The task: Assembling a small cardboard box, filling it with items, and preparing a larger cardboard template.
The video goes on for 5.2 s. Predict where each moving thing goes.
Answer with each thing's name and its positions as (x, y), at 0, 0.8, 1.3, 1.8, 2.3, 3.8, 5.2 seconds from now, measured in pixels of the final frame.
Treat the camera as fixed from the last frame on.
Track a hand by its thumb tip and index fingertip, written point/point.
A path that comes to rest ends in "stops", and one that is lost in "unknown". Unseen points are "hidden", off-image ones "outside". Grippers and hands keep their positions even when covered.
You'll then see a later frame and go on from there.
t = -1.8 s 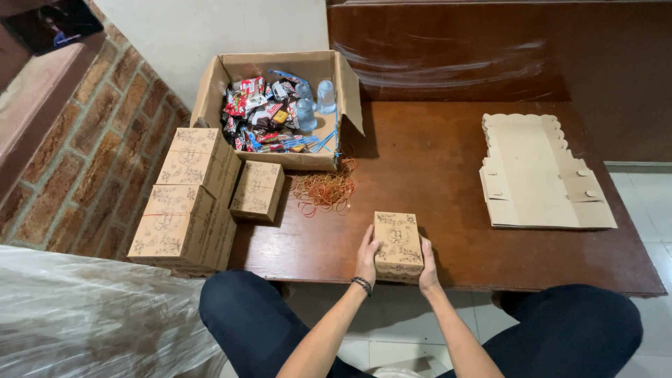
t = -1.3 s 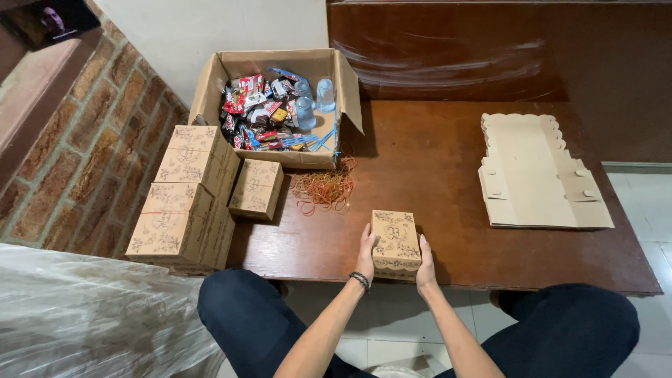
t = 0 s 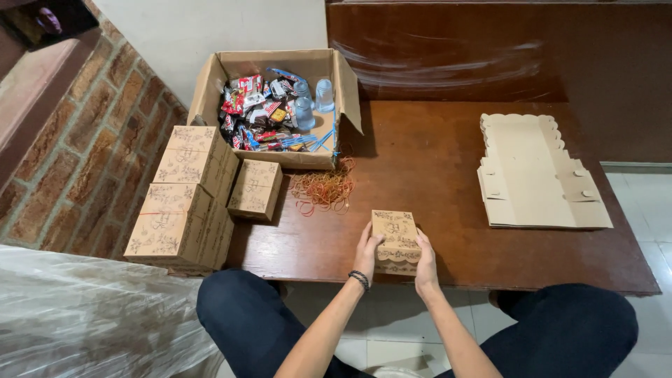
small printed cardboard box: (396, 242) (396, 242) (394, 241) (395, 240) (394, 238) (391, 234) (245, 180)
left hand: (388, 230)/(376, 217) (378, 236)/(368, 219) (377, 233)/(369, 232) (378, 233)/(368, 219) (381, 236)/(375, 224) (352, 238)/(354, 246) (234, 187)/(232, 204)
right hand: (415, 236)/(411, 225) (422, 241)/(418, 230) (416, 236)/(411, 231) (420, 242)/(416, 225) (417, 237)/(415, 227) (404, 234)/(399, 234) (391, 260)/(397, 249)

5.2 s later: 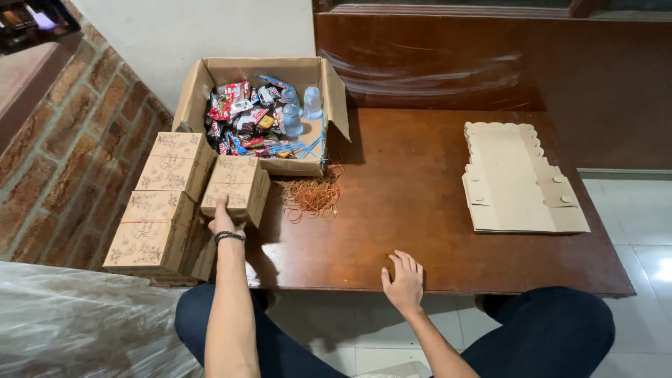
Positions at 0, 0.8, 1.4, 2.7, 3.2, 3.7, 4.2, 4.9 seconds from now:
flat scalloped cardboard box template: (514, 180) (514, 180) (514, 180) (517, 180) (517, 177) (516, 176) (525, 161) (515, 177)
left hand: (223, 195)/(222, 212) (230, 217)/(238, 225) (242, 207)/(251, 220) (358, 267)/(348, 251) stops
right hand: (384, 267)/(390, 255) (389, 266)/(392, 255) (388, 265)/(391, 256) (482, 229)/(488, 234) (493, 219)/(496, 224) (535, 201)/(530, 201) (528, 191)/(523, 194) (499, 221)/(508, 218)

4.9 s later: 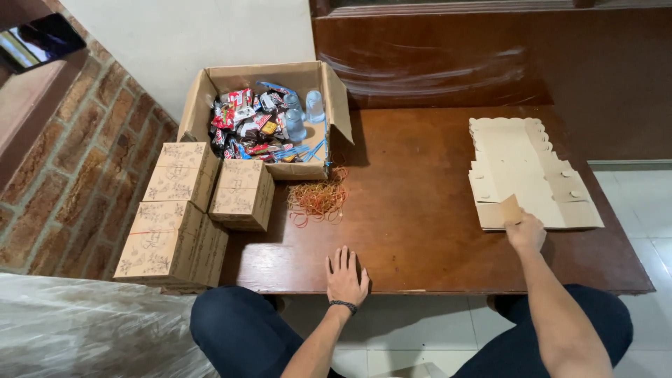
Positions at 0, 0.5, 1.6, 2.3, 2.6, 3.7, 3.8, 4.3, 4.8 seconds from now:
right hand: (508, 220)/(517, 217) (552, 204)/(555, 205) (502, 213)/(501, 221) (537, 195)/(529, 209) (515, 215)/(517, 210) (542, 201)/(540, 206) (539, 199)/(534, 204) (566, 226)/(559, 233) (539, 209)/(540, 215)

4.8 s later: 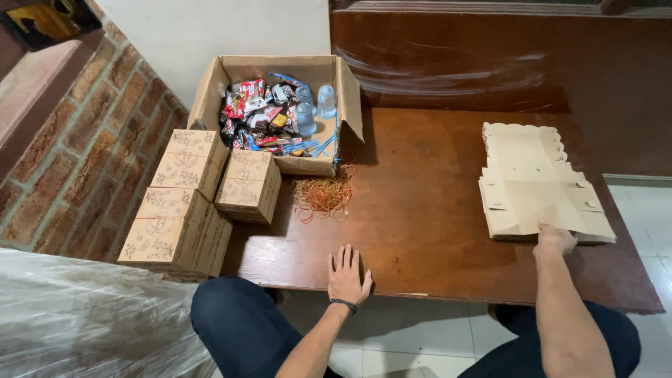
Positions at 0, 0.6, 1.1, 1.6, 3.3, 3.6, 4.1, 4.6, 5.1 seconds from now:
flat scalloped cardboard box template: (536, 182) (541, 181) (525, 185) (512, 191) (486, 220) (493, 241) (493, 237) (376, 187) (362, 204)
flat scalloped cardboard box template: hidden hidden (514, 199) (506, 202) (478, 259) (474, 224) (466, 220) (474, 235) (477, 229)
left hand: (370, 271)/(357, 250) (369, 270)/(356, 249) (373, 264)/(362, 244) (482, 214)/(462, 228) (433, 213)/(428, 216) (453, 238)/(452, 240) (481, 249)/(476, 239) (363, 228)/(362, 223) (344, 244)/(340, 244)
right hand: (549, 220)/(550, 225) (548, 212)/(550, 210) (506, 207)/(516, 208) (495, 221)/(495, 220) (488, 274)/(497, 264) (479, 290)/(487, 282) (417, 251)/(426, 252) (408, 292)/(429, 274) (453, 281)/(444, 252)

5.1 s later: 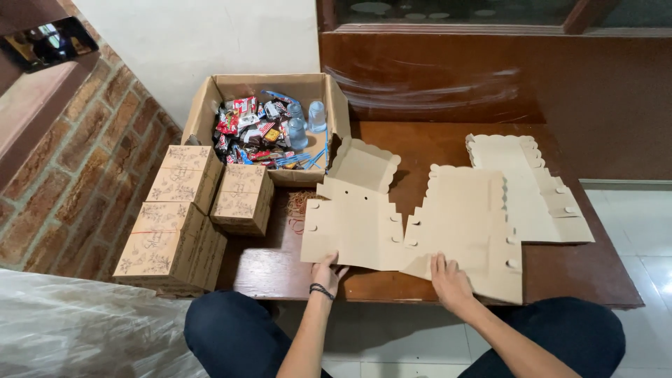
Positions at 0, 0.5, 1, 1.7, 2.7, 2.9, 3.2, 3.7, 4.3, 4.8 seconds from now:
flat scalloped cardboard box template: (355, 211) (358, 218) (359, 216) (368, 220) (380, 221) stops
flat scalloped cardboard box template: (465, 231) (470, 201) (546, 179) (520, 196) stops
left hand: (338, 251)/(335, 252) (342, 256)/(332, 260) (341, 257)/(336, 255) (348, 261)/(347, 261) (356, 259)/(342, 257) (352, 259)/(343, 252) (359, 265)/(351, 254) (360, 274)/(356, 253) stops
right hand: (446, 284)/(435, 255) (465, 233)/(462, 220) (535, 192)/(529, 185) (523, 248)/(524, 221) (426, 267)/(425, 262) (424, 262)/(424, 257) (416, 268)/(418, 262) (415, 270)/(417, 265) (417, 270)/(417, 266) (409, 271)/(413, 264)

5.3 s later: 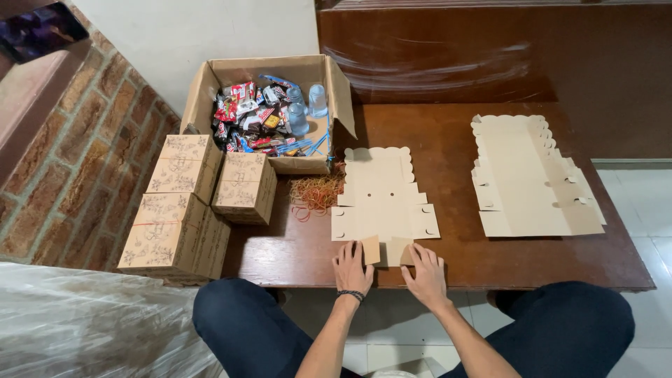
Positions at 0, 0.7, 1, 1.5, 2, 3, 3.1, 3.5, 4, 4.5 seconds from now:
left hand: (368, 265)/(361, 244) (375, 268)/(364, 244) (378, 272)/(364, 244) (366, 258)/(363, 246) (359, 245)/(359, 247) (363, 262)/(363, 241) (365, 266)/(362, 243) (365, 251)/(363, 250) (362, 252)/(332, 232) (362, 253)/(334, 230)
right hand: (402, 266)/(408, 249) (390, 273)/(407, 243) (397, 262)/(405, 245) (408, 254)/(407, 246) (411, 245)/(407, 244) (408, 262)/(408, 243) (407, 265)/(408, 245) (411, 258)/(410, 255) (412, 254)/(445, 239) (409, 260)/(447, 239)

